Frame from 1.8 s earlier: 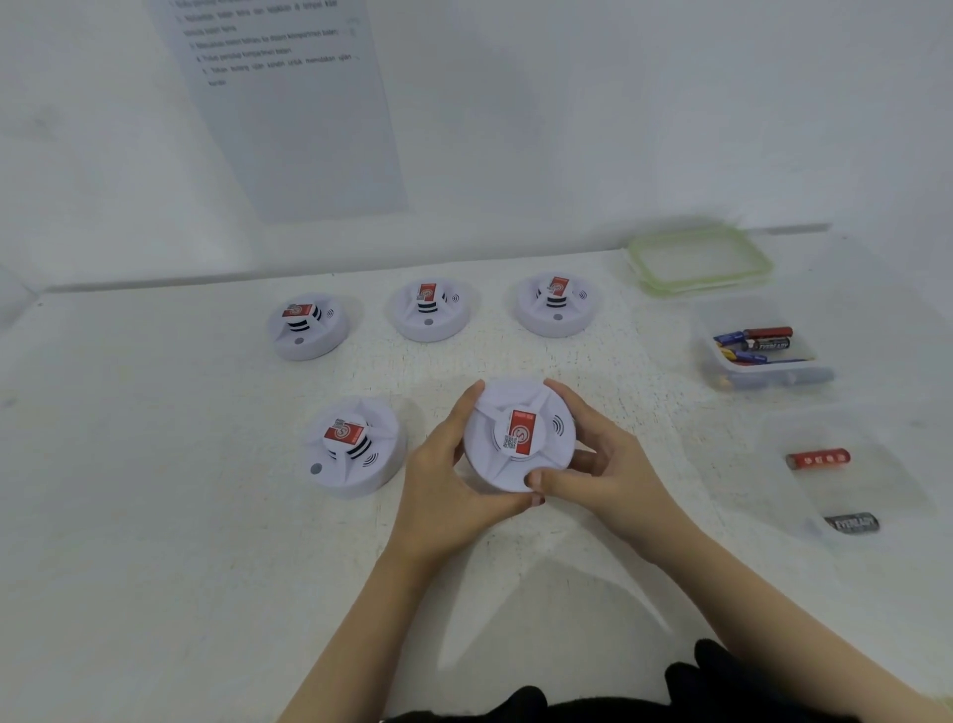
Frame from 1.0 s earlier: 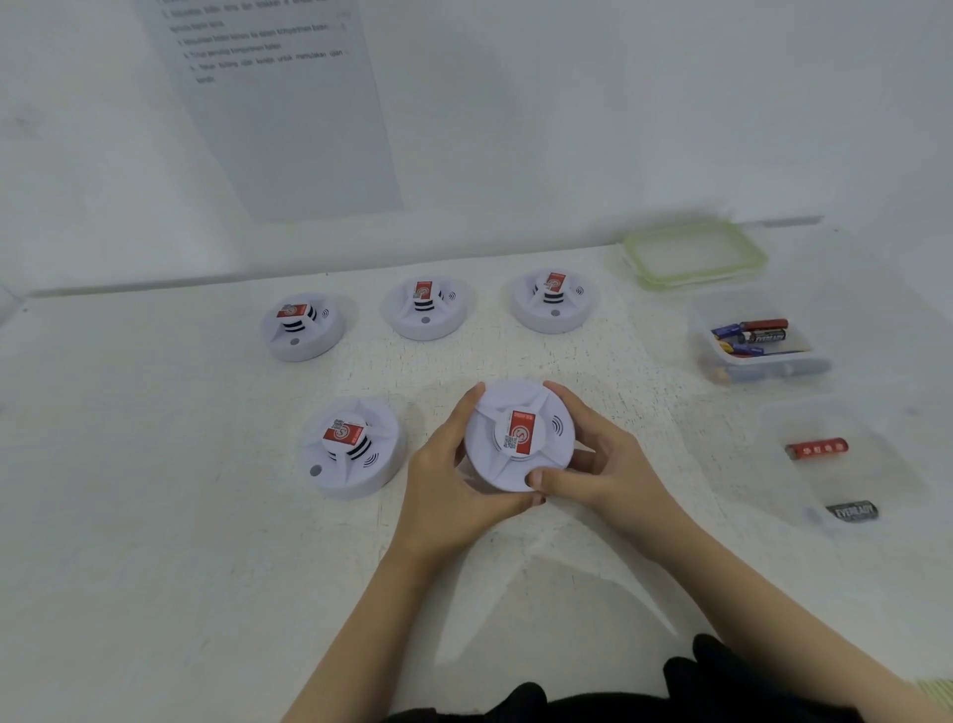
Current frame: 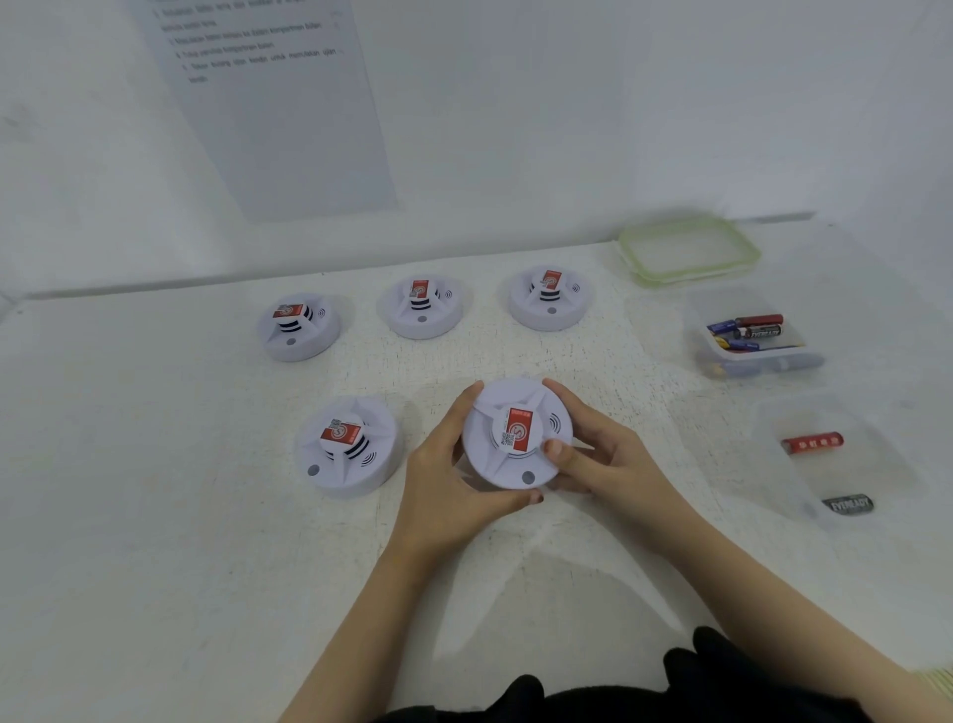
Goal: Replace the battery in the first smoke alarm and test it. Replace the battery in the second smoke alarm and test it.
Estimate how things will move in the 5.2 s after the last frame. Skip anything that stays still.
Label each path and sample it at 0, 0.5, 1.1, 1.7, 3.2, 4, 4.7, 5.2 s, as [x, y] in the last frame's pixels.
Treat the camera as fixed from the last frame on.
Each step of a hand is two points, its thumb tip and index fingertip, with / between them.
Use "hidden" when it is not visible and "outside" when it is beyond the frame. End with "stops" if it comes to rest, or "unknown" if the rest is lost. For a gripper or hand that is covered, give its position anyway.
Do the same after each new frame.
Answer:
white round smoke alarm: [517, 432] [519, 434] [518, 433] [518, 435] [544, 418] [507, 430] stops
white round smoke alarm: [347, 444] [347, 444] [347, 444] [347, 444] [347, 444] [343, 449] [376, 438] [409, 450]
white plastic mounting plate: hidden hidden hidden hidden hidden hidden [392, 439] [415, 444]
left hand: [548, 482]/[514, 383] [544, 491]/[506, 388] [542, 491]/[502, 389] [533, 497]/[496, 393] [557, 462]/[501, 364] [335, 487]/[305, 418] [353, 439]/[389, 411] [405, 514]/[377, 397]
right hand: [545, 445]/[540, 387] [545, 445]/[539, 386] [543, 445]/[539, 386] [544, 448]/[538, 389] [575, 413]/[573, 374] [348, 502]/[367, 388] [369, 508]/[391, 359] [411, 514]/[418, 376]

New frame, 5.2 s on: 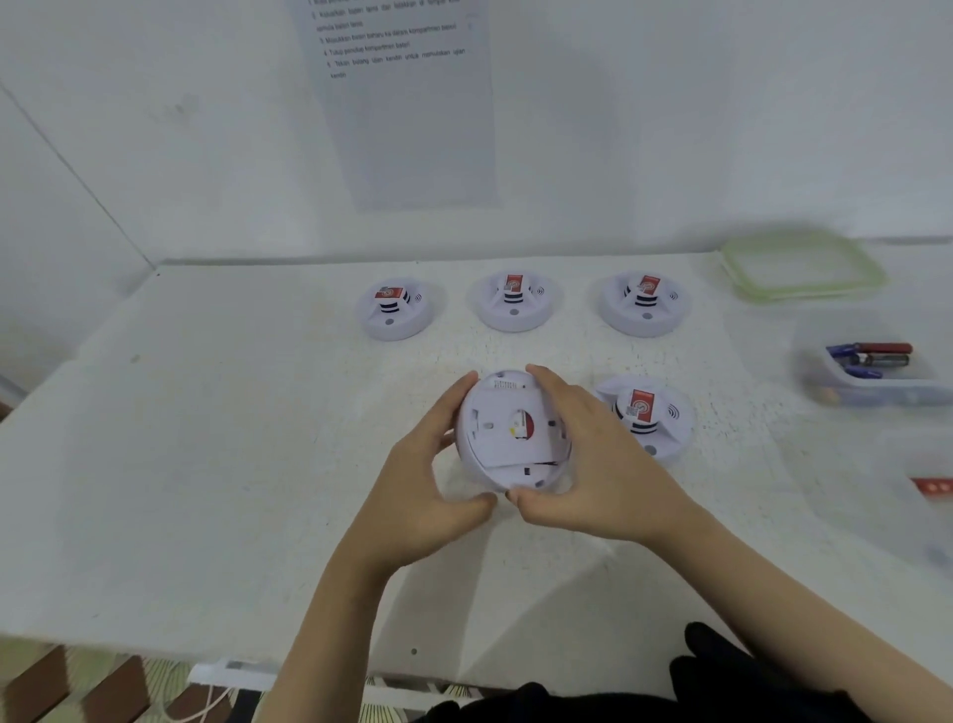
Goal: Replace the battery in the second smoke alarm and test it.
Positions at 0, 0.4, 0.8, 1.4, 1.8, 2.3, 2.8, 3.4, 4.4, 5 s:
white round smoke alarm: [512, 431] [514, 428] [517, 439] [524, 448] [532, 459] [460, 424] [612, 418] [858, 440] outside outside
white plastic mounting plate: [518, 426] [517, 422] [520, 435] [527, 444] [540, 452] [563, 523] [574, 527] stops
blue and yellow AA battery: hidden hidden hidden hidden hidden [495, 420] [665, 416] outside outside outside
red AA battery: hidden hidden hidden hidden hidden [477, 419] [634, 415] [889, 436] outside outside
left hand: [503, 492]/[482, 378] [541, 489]/[480, 368] [537, 505]/[498, 384] [536, 511]/[516, 398] [543, 522]/[518, 409] [495, 476]/[446, 385] [650, 500]/[583, 369] [911, 538]/[839, 358] outside outside
right hand: [511, 492]/[523, 363] [503, 482]/[511, 362] [524, 475]/[509, 390] [535, 483]/[509, 393] [544, 490]/[513, 413] [569, 546]/[535, 477] [668, 418]/[664, 367] [947, 433]/[912, 400] outside outside

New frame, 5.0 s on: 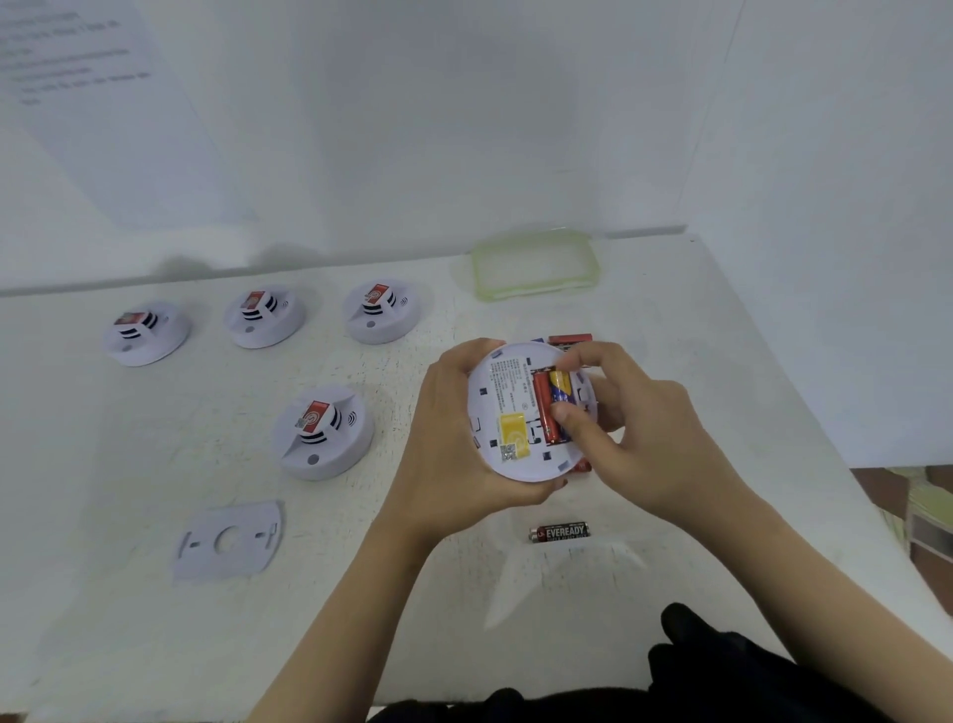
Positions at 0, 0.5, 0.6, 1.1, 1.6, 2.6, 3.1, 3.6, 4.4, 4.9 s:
white round smoke alarm: [532, 411] [534, 407] [534, 407] [543, 404] [487, 378] [538, 413] [528, 409] [484, 379] [471, 343] [482, 336]
blue and yellow AA battery: [564, 400] [563, 390] [565, 391] [574, 385] [587, 478] [561, 482] stops
red AA battery: [545, 407] [546, 401] [548, 401] [554, 400] [499, 371] [551, 411] [544, 412] [582, 460] [553, 509] [553, 509]
black Eveready AA battery: [566, 351] [566, 351] [566, 351] [566, 351] [566, 351] [566, 351] [566, 351] [566, 351] [555, 352] [556, 286]
left hand: [583, 464]/[551, 348] [573, 459]/[503, 348] [572, 460]/[504, 348] [576, 457]/[510, 344] [527, 436]/[455, 323] [564, 470]/[548, 353] [557, 465]/[522, 345] [526, 438]/[459, 323] [513, 394]/[440, 295] [521, 379]/[455, 291]
right hand: [553, 404]/[557, 369] [560, 397]/[549, 353] [561, 396]/[557, 360] [569, 391]/[569, 361] [576, 462]/[576, 460] [565, 439]/[555, 365] [554, 444]/[533, 371] [592, 434]/[574, 458] [558, 349]/[554, 344] [558, 276]/[559, 257]

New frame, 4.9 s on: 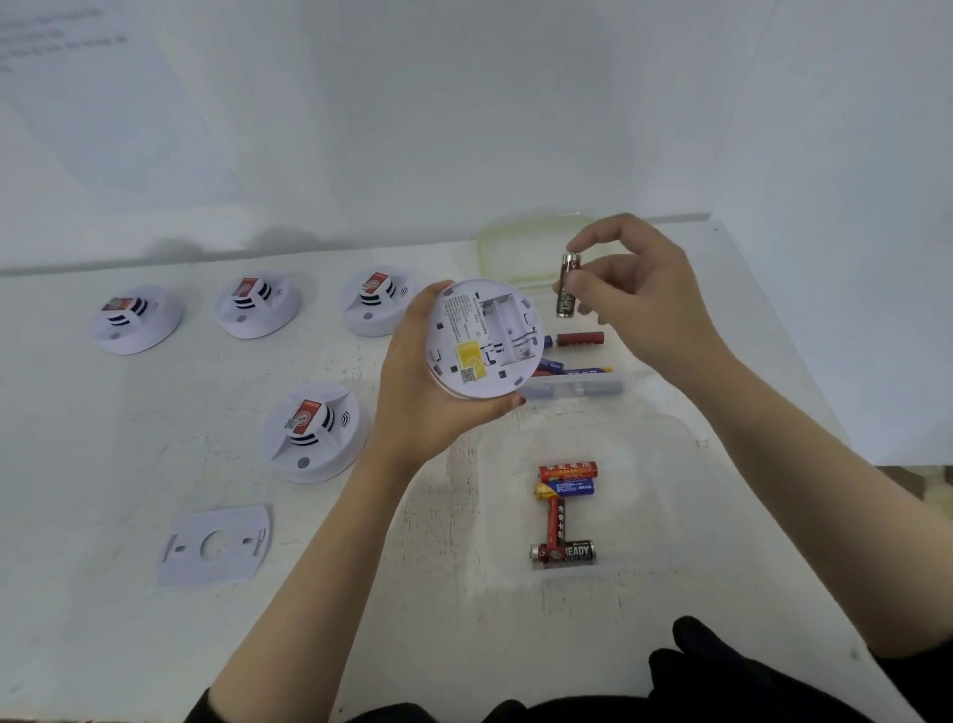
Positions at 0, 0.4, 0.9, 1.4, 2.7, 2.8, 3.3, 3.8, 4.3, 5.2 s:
white round smoke alarm: [484, 338] [501, 329] [509, 303] [515, 310] [495, 324] [494, 324] [500, 334] [498, 347] [500, 360] [309, 456]
black Eveready AA battery: [567, 285] [531, 310] [541, 294] [547, 299] [524, 314] [522, 315] [538, 333] [534, 332] [536, 350] [333, 446]
black Eveready AA battery: hidden hidden hidden hidden hidden [599, 358] [563, 350] [518, 339] [518, 352] [332, 446]
left hand: [525, 387]/[455, 287] [531, 376]/[470, 280] [544, 352]/[480, 255] [540, 362]/[484, 262] [527, 374]/[472, 275] [528, 373]/[472, 274] [540, 383]/[478, 284] [539, 405]/[473, 295] [535, 422]/[467, 296] [354, 523]/[290, 381]
right hand: [570, 275]/[571, 253] [533, 302]/[527, 281] [540, 266]/[534, 274] [536, 265]/[523, 255] [561, 355]/[596, 372] [558, 345]/[577, 355] [547, 323]/[540, 317] [532, 371]/[521, 365] [525, 392]/[531, 283] [355, 445]/[339, 376]

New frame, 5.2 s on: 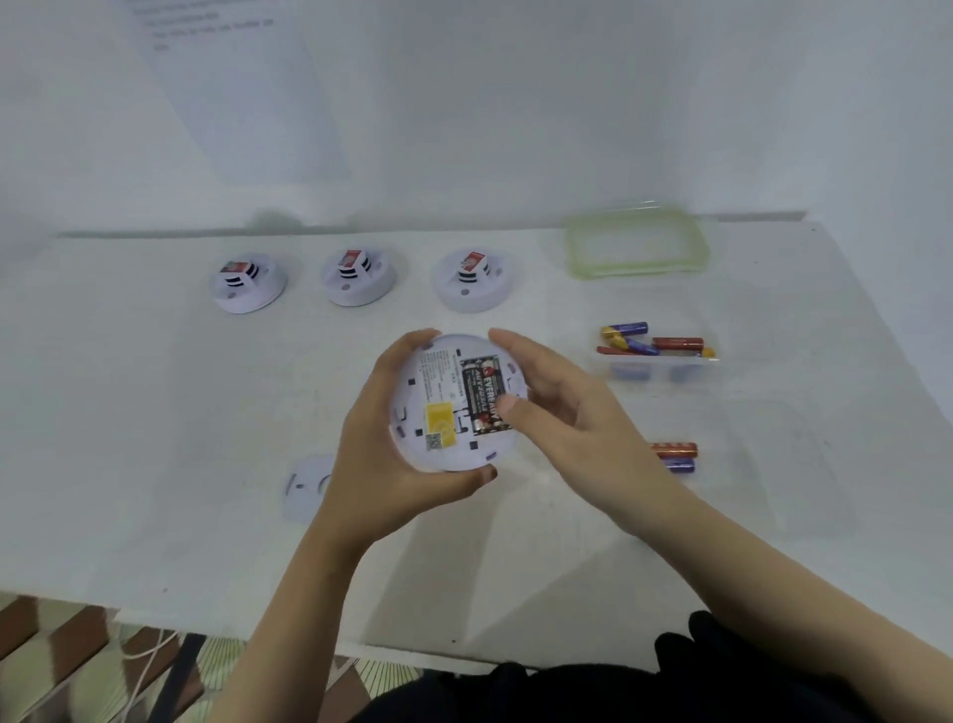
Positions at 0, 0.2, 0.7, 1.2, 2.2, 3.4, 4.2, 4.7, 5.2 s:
white round smoke alarm: [456, 402] [306, 426] [209, 450] [231, 444] [250, 447] [265, 442] [271, 435] [255, 428] [262, 427]
white plastic mounting plate: [313, 486] [313, 486] [310, 489] [233, 471] [215, 451] [220, 442] [249, 433] [249, 424] [258, 423]
black Eveready AA battery: [493, 391] [343, 411] [242, 438] hidden hidden hidden hidden hidden hidden
black Eveready AA battery: [476, 395] [325, 416] [224, 443] hidden hidden hidden hidden hidden hidden
left hand: [495, 465]/[439, 334] [348, 490]/[291, 369] [228, 519]/[197, 400] [234, 518]/[229, 399] [245, 510]/[251, 393] [257, 513]/[264, 388] [265, 501]/[266, 383] [257, 486]/[258, 375] [275, 487]/[271, 373]
right hand: [497, 396]/[485, 333] [419, 416]/[393, 405] [302, 509]/[326, 449] [246, 499]/[261, 434] [233, 484]/[233, 403] [228, 471]/[236, 384] [250, 469]/[261, 392] [240, 460]/[267, 388] [228, 459]/[242, 376]

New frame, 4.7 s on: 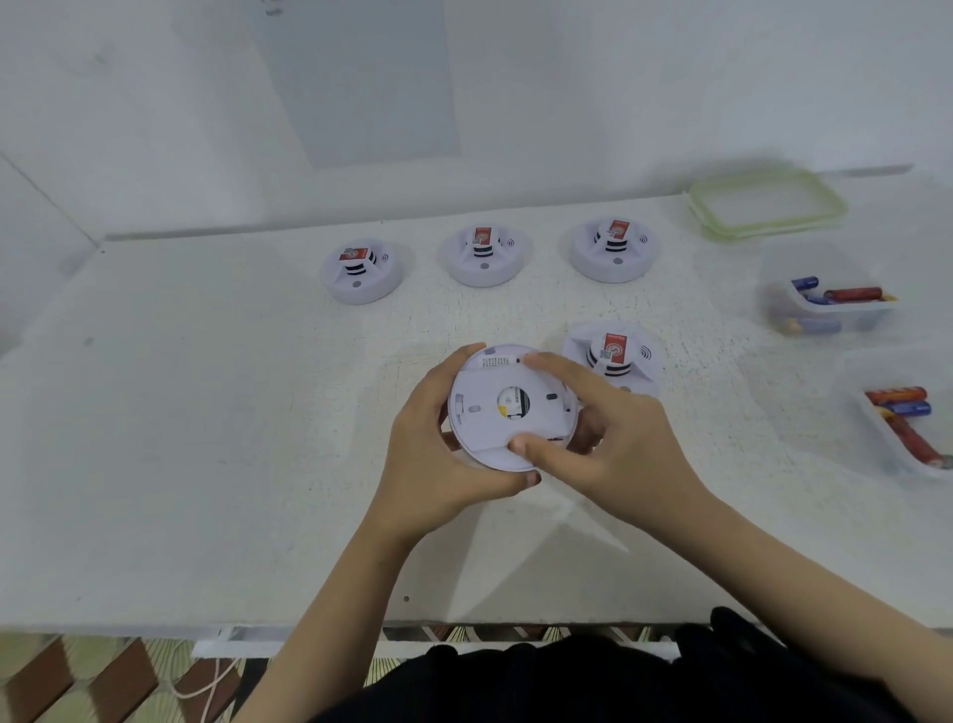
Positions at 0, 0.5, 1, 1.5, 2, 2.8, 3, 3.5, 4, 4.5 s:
white round smoke alarm: [512, 407] [519, 405] [520, 388] [524, 381] [511, 387] [504, 416] [504, 421] [504, 428] [505, 432] [505, 438]
white plastic mounting plate: [514, 402] [522, 401] [527, 383] hidden hidden hidden hidden hidden hidden hidden
left hand: [533, 469]/[489, 353] [534, 470]/[490, 352] [548, 449]/[491, 335] [562, 426]/[501, 305] [532, 439]/[475, 340] [536, 462]/[473, 365] [533, 466]/[471, 370] [532, 472]/[473, 379] [534, 486]/[465, 384] [535, 489]/[474, 383]
right hand: [512, 442]/[522, 363] [514, 440]/[506, 350] [507, 416]/[512, 340] [542, 380]/[528, 331] [513, 437]/[532, 335] [503, 469]/[522, 365] [505, 474]/[521, 368] [507, 484]/[520, 377] [528, 457]/[531, 375] [526, 460]/[528, 380]

